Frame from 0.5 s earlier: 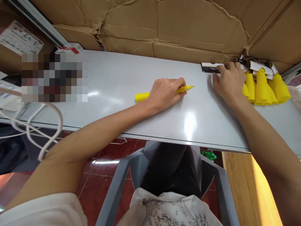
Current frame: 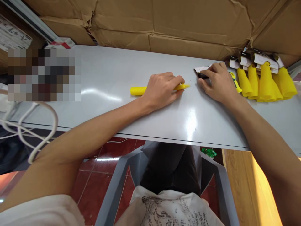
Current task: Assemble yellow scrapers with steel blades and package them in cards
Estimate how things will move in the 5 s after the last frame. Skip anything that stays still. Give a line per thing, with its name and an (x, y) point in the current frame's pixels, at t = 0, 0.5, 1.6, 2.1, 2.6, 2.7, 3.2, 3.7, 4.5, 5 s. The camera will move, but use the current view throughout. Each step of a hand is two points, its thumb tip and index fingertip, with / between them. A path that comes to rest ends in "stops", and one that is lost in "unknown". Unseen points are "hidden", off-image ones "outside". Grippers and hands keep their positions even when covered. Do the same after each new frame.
yellow scraper with steel blade: (160, 90) (153, 61) (182, 50) (184, 46) (190, 52) (190, 54) (190, 61) (196, 72) (191, 67) (203, 86)
black and white packaging card: (204, 72) (203, 77) (224, 67) (226, 65) (229, 71) (228, 73) (230, 71) (222, 73) (210, 68) (195, 81)
left hand: (178, 89)/(180, 86) (176, 46)/(164, 44) (163, 55)/(158, 48) (168, 54)/(159, 50) (169, 58)/(162, 56) (169, 59)/(163, 55) (169, 62)/(165, 58) (177, 73)/(172, 72) (172, 64)/(165, 61) (183, 79)/(178, 80)
right hand: (199, 82)/(199, 74) (202, 82)/(200, 73) (228, 54)/(231, 58) (226, 57)/(227, 47) (250, 39)/(227, 53) (251, 40)/(229, 54) (268, 34)/(235, 54) (238, 56)/(221, 52) (207, 76)/(208, 71) (193, 89)/(193, 75)

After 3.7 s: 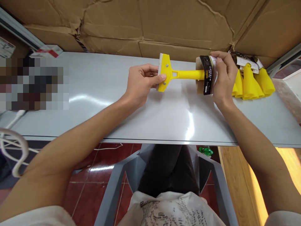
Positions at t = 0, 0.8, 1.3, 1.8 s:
yellow scraper with steel blade: (184, 75) (180, 71) (193, 88) (194, 92)
black and white packaging card: (207, 75) (196, 71) (183, 83) (180, 85)
left hand: (167, 77)/(162, 75) (161, 68)/(155, 65) (173, 82)/(168, 83) (173, 81)/(178, 87)
right hand: (220, 59)/(207, 56) (195, 78)/(196, 73) (184, 90)/(183, 78) (177, 91)/(180, 77)

